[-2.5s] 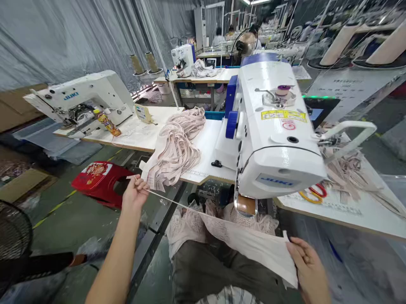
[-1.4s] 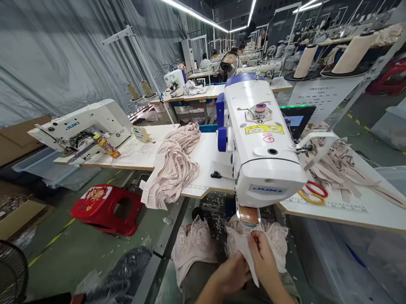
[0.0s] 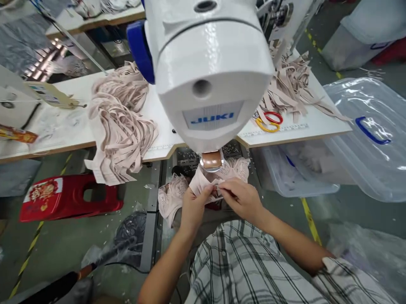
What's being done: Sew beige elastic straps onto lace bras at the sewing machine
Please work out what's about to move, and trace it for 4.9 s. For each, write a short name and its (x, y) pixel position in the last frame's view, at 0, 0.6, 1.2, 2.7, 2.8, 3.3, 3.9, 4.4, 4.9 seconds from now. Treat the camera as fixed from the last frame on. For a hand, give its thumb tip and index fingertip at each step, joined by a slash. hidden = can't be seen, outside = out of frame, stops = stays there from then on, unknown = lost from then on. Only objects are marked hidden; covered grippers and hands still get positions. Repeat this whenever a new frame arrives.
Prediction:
beige lace bra with straps: (216, 179) (218, 178) (218, 178) (230, 175) (230, 174) (227, 174) (207, 168) stops
left hand: (213, 183)/(213, 185) (218, 191)/(219, 197) (218, 192)/(219, 195) (227, 190)/(223, 198) (227, 189)/(222, 197) (222, 184)/(219, 188) (213, 187)/(215, 167) (210, 177)/(219, 160) (216, 175)/(222, 156)
right hand: (223, 188)/(216, 189) (221, 189)/(226, 195) (221, 191)/(222, 196) (231, 194)/(231, 196) (231, 192)/(232, 195) (231, 188)/(229, 190) (223, 159)/(228, 162) (220, 158)/(216, 156) (225, 156)/(218, 157)

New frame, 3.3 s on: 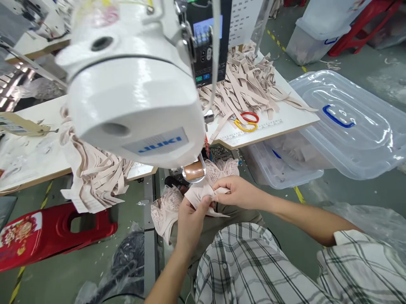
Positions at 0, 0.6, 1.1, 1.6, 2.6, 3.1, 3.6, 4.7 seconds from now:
beige lace bra with straps: (209, 183) (187, 181) (188, 178) (188, 179) (209, 180) (222, 180) (213, 177) (211, 182)
left hand: (205, 195)/(204, 199) (198, 199)/(195, 179) (194, 189)/(198, 171) (199, 187)/(201, 166) (199, 182)/(192, 165) (200, 183)/(192, 164) (202, 180)/(194, 162) (230, 208)/(207, 188)
right hand: (214, 198)/(214, 199) (201, 170)/(206, 173) (198, 169)/(195, 168) (203, 166)/(197, 169) unknown

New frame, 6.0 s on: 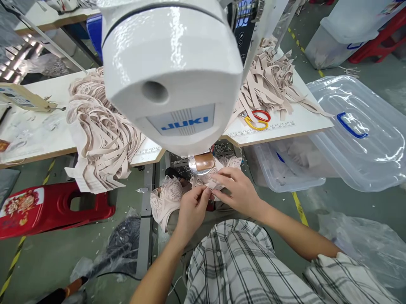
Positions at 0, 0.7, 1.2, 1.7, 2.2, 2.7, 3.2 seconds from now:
beige lace bra with straps: (214, 177) (214, 176) (219, 175) (210, 179) (208, 179) (203, 179) (202, 179)
red and yellow scissors: (256, 119) (256, 119) (253, 123) (241, 204) (233, 203) (221, 204) (219, 203)
left hand: (209, 188)/(212, 198) (210, 187)/(204, 201) (207, 185)/(205, 199) (198, 184)/(198, 194) (194, 191)/(197, 198) (192, 189)/(194, 197) (189, 187)/(190, 199)
right hand: (213, 188)/(208, 178) (220, 181)/(216, 181) (258, 123)/(255, 117) (244, 209)/(236, 197) (234, 204)/(224, 195) (224, 212)/(214, 196) (219, 204)/(211, 195)

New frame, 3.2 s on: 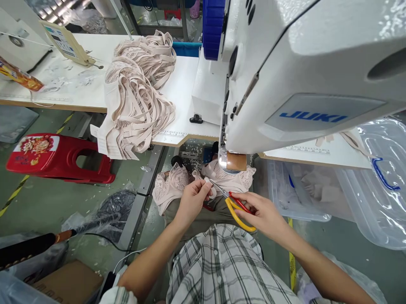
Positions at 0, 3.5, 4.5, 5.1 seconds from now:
beige lace bra with straps: (228, 178) (245, 170) (244, 171) (249, 171)
red and yellow scissors: (236, 207) (293, 129) stops
left hand: (213, 182)/(209, 194) (229, 174)/(233, 157) (234, 177)/(241, 159) (238, 189)/(227, 160)
right hand: (236, 208)/(229, 197) (243, 137)/(241, 137) (253, 160)/(251, 161) (251, 175)/(248, 171)

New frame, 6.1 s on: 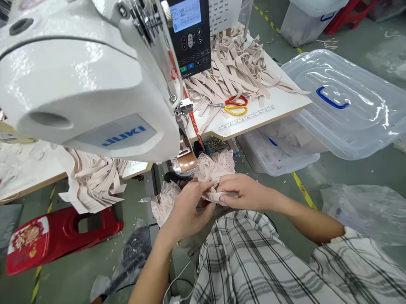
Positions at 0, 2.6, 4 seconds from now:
beige lace bra with straps: (213, 172) (199, 179) (226, 194)
left hand: (209, 201)/(214, 189) (182, 176)/(185, 175) (209, 172)/(207, 183)
right hand: (220, 195)/(223, 202) (203, 180)/(210, 176) (234, 168)/(225, 162)

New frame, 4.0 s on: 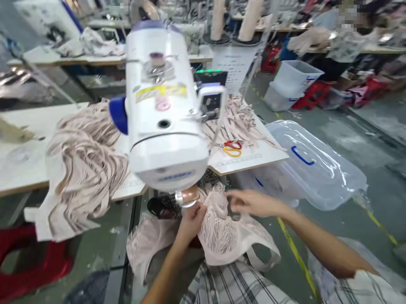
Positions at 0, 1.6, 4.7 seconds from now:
beige lace bra with straps: (223, 232) (215, 213) (200, 211)
left hand: (209, 206)/(205, 217) (215, 215)/(217, 225) (184, 202)/(188, 196)
right hand: (232, 206)/(224, 198) (221, 179)/(219, 183) unknown

